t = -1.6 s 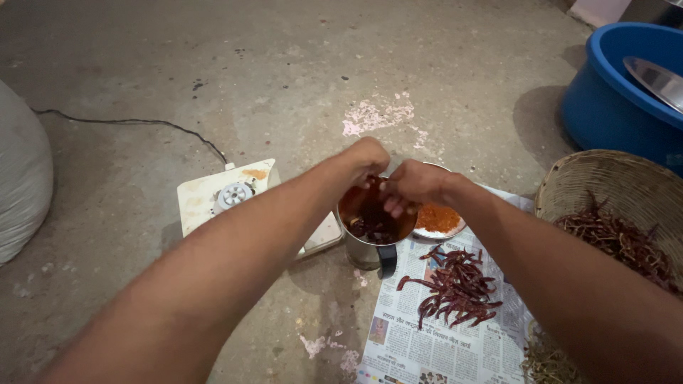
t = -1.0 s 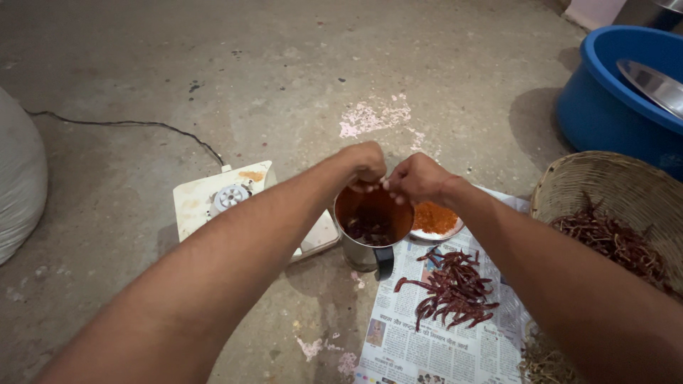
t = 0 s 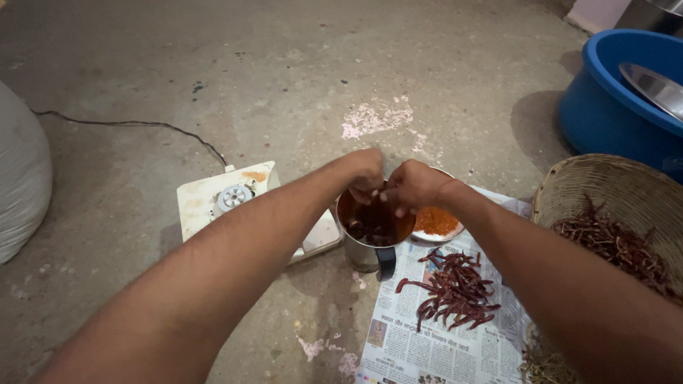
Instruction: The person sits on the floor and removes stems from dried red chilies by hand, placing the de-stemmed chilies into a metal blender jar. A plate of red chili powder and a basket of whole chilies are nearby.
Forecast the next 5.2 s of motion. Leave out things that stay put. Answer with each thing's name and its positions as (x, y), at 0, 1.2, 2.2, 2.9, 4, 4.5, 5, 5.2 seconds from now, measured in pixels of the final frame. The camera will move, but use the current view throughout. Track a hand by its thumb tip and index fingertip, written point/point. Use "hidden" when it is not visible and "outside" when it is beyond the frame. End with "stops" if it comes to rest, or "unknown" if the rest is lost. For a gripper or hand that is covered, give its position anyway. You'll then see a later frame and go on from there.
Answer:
left hand: (379, 189)/(375, 192) (371, 193)/(375, 194) (376, 200)/(373, 200) (379, 203)/(375, 204) (373, 220)/(376, 218) (371, 217)/(373, 215) (370, 212)/(371, 215) (366, 209)/(369, 211)
right hand: (385, 198)/(389, 201) (388, 204)/(390, 205) (389, 200)/(389, 200) (383, 200)/(382, 201) (394, 206)/(392, 210) (398, 202)/(394, 206) (384, 207)/(384, 209) (386, 211)/(386, 211)

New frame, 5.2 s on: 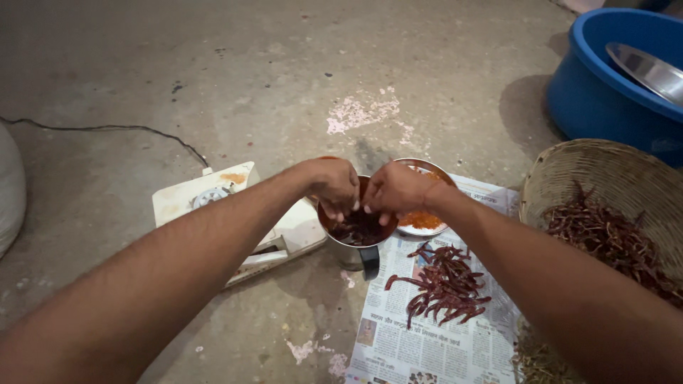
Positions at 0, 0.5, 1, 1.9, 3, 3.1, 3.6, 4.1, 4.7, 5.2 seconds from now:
bunch of dried red chilies: hidden hidden hidden hidden hidden hidden hidden (466, 259) (467, 254) (454, 232)
left hand: (350, 207)/(353, 209) (358, 203)/(356, 206) (359, 209)/(367, 204) (350, 233)/(351, 228) (358, 214)/(357, 211) (365, 206)/(360, 211) (398, 208)/(397, 207) (451, 258)/(450, 251) (456, 262)/(456, 253) (449, 230)/(441, 221)
right hand: (369, 208)/(369, 208) (370, 201)/(369, 203) (378, 208)/(378, 210) (379, 206)/(377, 202) (406, 192)/(408, 192) (411, 195)/(413, 196) (433, 241)/(429, 241) (463, 269)/(460, 251) (462, 270)/(459, 245) (446, 233)/(444, 235)

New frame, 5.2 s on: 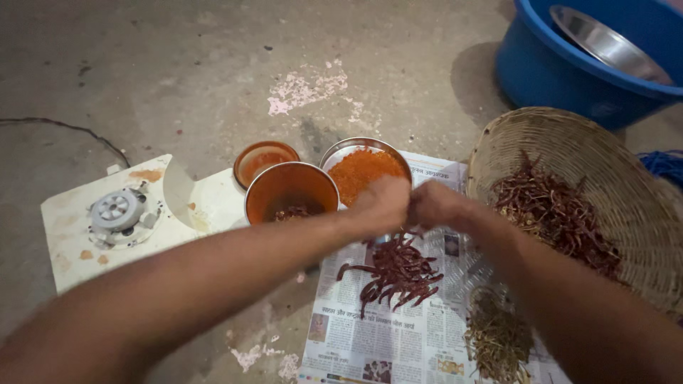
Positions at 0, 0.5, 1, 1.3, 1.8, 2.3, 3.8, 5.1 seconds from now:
bunch of dried red chilies: (411, 217) (302, 171) (307, 187) (311, 190) (307, 182) (304, 183) (313, 187) hidden
left hand: (405, 215)/(398, 205) (307, 183)/(301, 186) (293, 194)/(294, 190) (299, 194)/(299, 187) (298, 195)/(301, 185) (298, 191)/(296, 186) (293, 195)/(296, 189) (319, 200)/(317, 193)
right hand: (404, 217)/(402, 219) (320, 179)/(319, 182) (312, 198)/(312, 199) (315, 208)/(310, 197) (311, 194)/(308, 192) (309, 194)/(310, 195) (321, 195)/(321, 189) (387, 265)/(393, 267)

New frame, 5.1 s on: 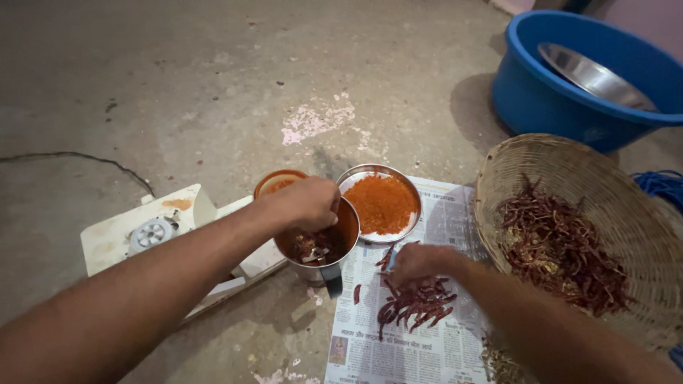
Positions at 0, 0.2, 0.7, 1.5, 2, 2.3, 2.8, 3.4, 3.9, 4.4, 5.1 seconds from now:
bunch of dried red chilies: (393, 277) (416, 235) (338, 201) (335, 201) (332, 198) (329, 198) (337, 207) (337, 203) hidden hidden hidden
bunch of dried red chilies: hidden hidden hidden hidden hidden hidden hidden hidden hidden (390, 269) (397, 222)
left hand: (331, 221)/(329, 216) (335, 223)/(334, 215) (332, 209)/(331, 214) (319, 218)/(319, 208) (327, 207)/(317, 202) (323, 207)/(321, 199) (317, 210)/(318, 210) (317, 208)/(317, 206) (331, 217)/(325, 207) (327, 215)/(322, 209) (328, 222)/(335, 216)
right hand: (397, 281)/(402, 283) (405, 233)/(407, 236) (346, 207)/(341, 206) (347, 212)/(334, 211) (337, 208)/(336, 207) (335, 210)/(332, 210) (336, 216)/(335, 217) (335, 217)/(336, 213) (394, 250)/(388, 250) (397, 267)/(388, 261) (387, 223)/(395, 226)

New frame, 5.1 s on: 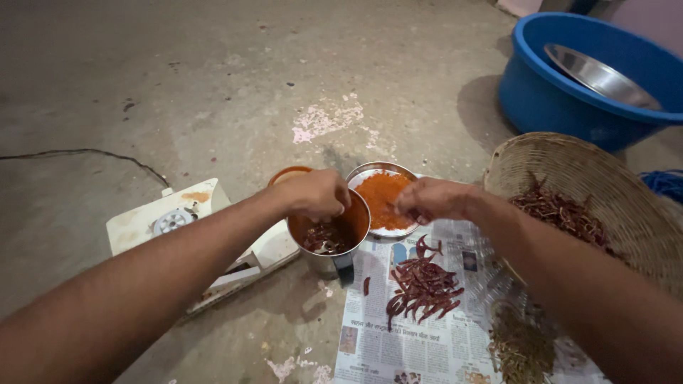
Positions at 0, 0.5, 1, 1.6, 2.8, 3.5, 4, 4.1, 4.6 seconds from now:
bunch of dried red chilies: (406, 212) (350, 192) (343, 196) (345, 196) hidden hidden hidden hidden hidden
handful of dried red chilies: hidden hidden hidden hidden (418, 266) (433, 253) (390, 193) (365, 188) (325, 202)
left hand: (339, 211)/(346, 206) (346, 197)/(347, 199) (338, 193)/(338, 199) (332, 205)/(336, 203) (336, 204)/(335, 203) (339, 208)/(334, 208) (354, 158)/(370, 196) (345, 154)/(376, 190) (338, 181)/(339, 199)
right hand: (396, 213)/(404, 217) (356, 198)/(357, 204) (346, 202)/(346, 206) (353, 211)/(344, 212) (423, 286)/(420, 261) (438, 258)/(432, 258) (379, 175)/(376, 185) (362, 169)/(357, 176) (343, 188)/(336, 188)

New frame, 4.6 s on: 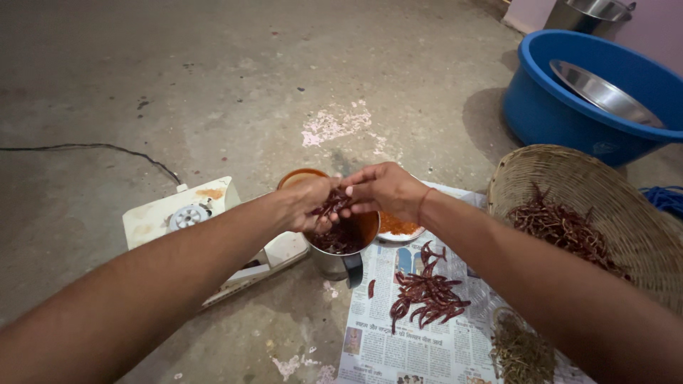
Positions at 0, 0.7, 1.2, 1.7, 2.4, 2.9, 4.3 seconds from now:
handful of dried red chilies: (333, 203) (329, 202) (345, 194) stops
left hand: (346, 183)/(346, 201) (336, 176)/(330, 207) (346, 210)/(341, 212) (344, 215)/(340, 213) (340, 215)/(333, 208) (335, 208)/(326, 207) (348, 212)/(339, 212)
right hand: (351, 190)/(344, 190) (366, 207)/(363, 209) (359, 206)/(356, 204) (352, 212)/(351, 212) (351, 212)/(343, 211) (353, 211)/(352, 212) (358, 191)/(356, 195)

